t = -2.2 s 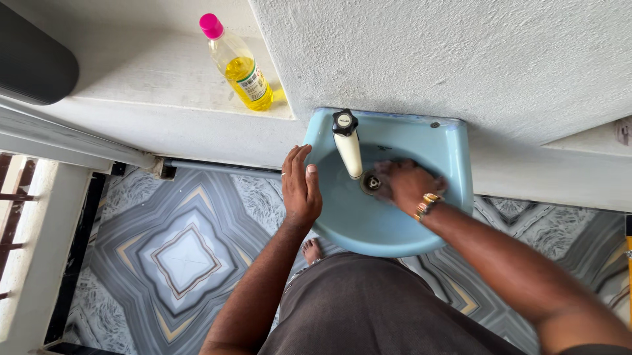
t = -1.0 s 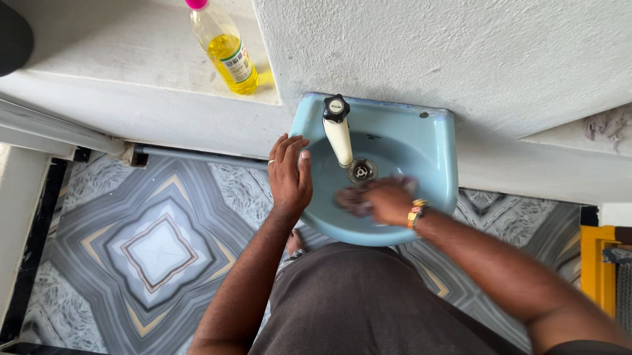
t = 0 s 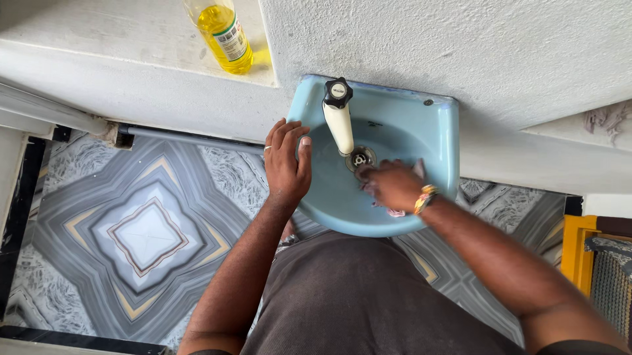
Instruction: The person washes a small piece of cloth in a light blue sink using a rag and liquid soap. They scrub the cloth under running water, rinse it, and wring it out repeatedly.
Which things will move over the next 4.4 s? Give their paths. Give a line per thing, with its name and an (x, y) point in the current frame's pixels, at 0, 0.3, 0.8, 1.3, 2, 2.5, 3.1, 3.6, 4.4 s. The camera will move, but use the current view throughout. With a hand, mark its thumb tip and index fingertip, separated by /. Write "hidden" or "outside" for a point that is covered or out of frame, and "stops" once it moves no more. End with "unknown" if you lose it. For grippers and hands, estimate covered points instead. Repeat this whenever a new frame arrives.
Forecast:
pink cleaning rag: (393, 187) (393, 181) (403, 177) (406, 175) (404, 177) (399, 176) (411, 179) (408, 181) (401, 191)
left hand: (305, 139)/(305, 130) (307, 140)/(306, 129) (306, 140)/(306, 130) (305, 141)/(305, 133) (306, 142)/(306, 134) (315, 146)/(312, 135) stops
right hand: (382, 194)/(370, 176) (373, 197)/(364, 182) (374, 200)/(363, 186) (376, 187)/(367, 173) (373, 203)/(367, 183) (369, 195)/(362, 173) (374, 174)/(371, 174) (373, 176)/(371, 171) (378, 174)/(370, 165)

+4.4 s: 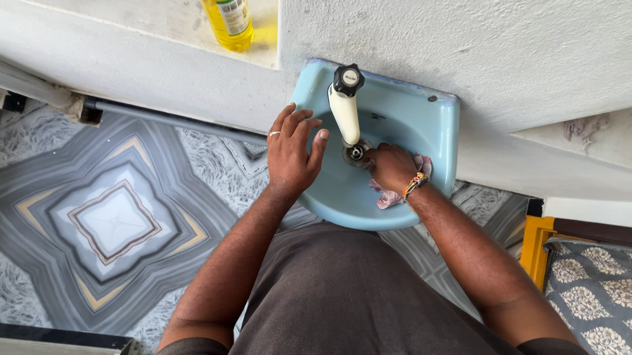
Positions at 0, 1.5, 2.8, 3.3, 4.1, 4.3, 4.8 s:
pink cleaning rag: (395, 186) (398, 187) (389, 179) (406, 177) (380, 181) (377, 182) (373, 183)
right hand: (373, 168)/(365, 160) (375, 170)/(372, 165) (374, 158)/(375, 150) (373, 183)/(365, 172) (374, 158)/(371, 142) (373, 158)/(371, 143) (372, 158)/(375, 136)

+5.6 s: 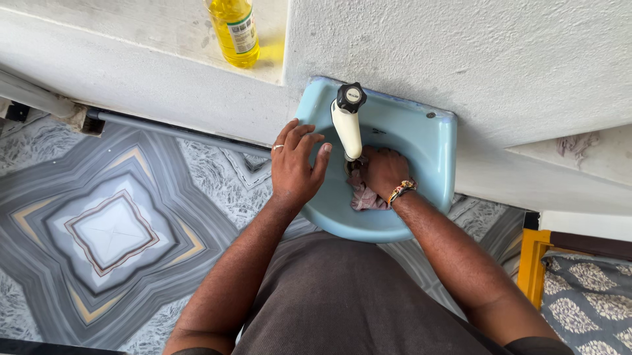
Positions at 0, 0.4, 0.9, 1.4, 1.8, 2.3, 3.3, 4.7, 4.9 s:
right hand: (362, 167)/(363, 157) (377, 169)/(377, 154) (373, 166)/(368, 154) (368, 169)/(370, 151) (371, 169)/(371, 152) (367, 168)/(371, 157) (371, 174)/(376, 154) (366, 170)/(370, 160) (368, 171)/(371, 159)

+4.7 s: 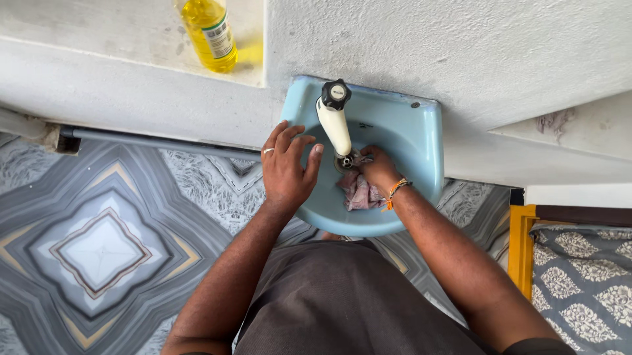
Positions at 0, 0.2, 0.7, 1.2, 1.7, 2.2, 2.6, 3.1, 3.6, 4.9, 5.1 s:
right hand: (357, 163)/(360, 153) (359, 164)/(360, 152) (365, 164)/(366, 153) (360, 166)/(361, 153) (361, 164)/(360, 152) (356, 161)/(356, 152) (367, 184)/(359, 174) (359, 182)/(363, 158) (356, 180)/(361, 152) stops

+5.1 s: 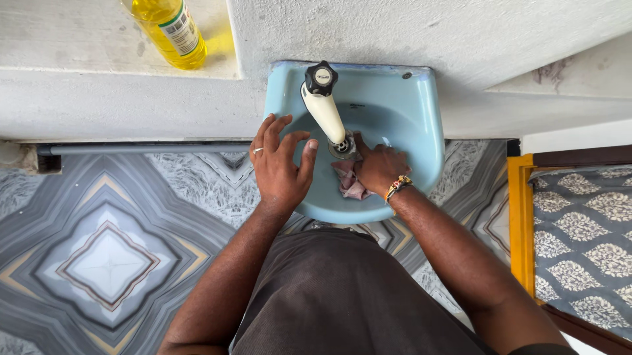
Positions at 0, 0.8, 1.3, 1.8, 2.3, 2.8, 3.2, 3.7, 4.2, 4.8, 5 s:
pink cleaning rag: (353, 178) (352, 153) (364, 157) (359, 157) (326, 164) (365, 164) (346, 161) (346, 186) (342, 180) (367, 181) (367, 183)
right hand: (352, 166)/(357, 135) (360, 143)/(365, 120) (365, 170)/(357, 158) (354, 167)/(347, 148) (328, 168)/(323, 145) (364, 173)/(363, 157) (334, 162)/(341, 153) (348, 189)/(337, 181) (353, 190)/(340, 184) (357, 176)/(358, 140) (354, 172)/(355, 137)

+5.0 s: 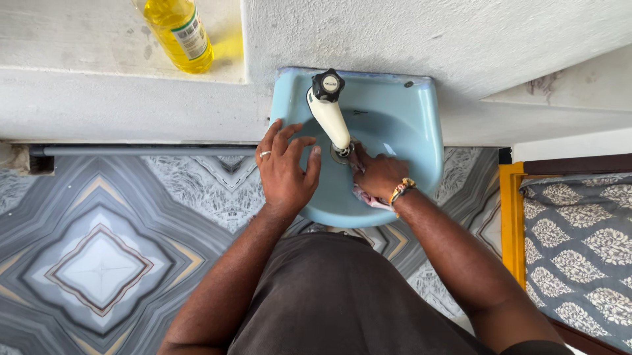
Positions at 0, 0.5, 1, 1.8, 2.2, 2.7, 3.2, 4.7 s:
pink cleaning rag: (367, 185) (365, 186) (371, 186) (379, 190) (371, 189) (370, 190) (369, 190) (382, 149)
right hand: (355, 175)/(356, 140) (355, 172)/(349, 144) (358, 172)/(354, 135) (367, 175)/(367, 136) (358, 172)/(350, 139) (359, 173)/(360, 136) (356, 175)/(355, 143) (385, 160)/(386, 138)

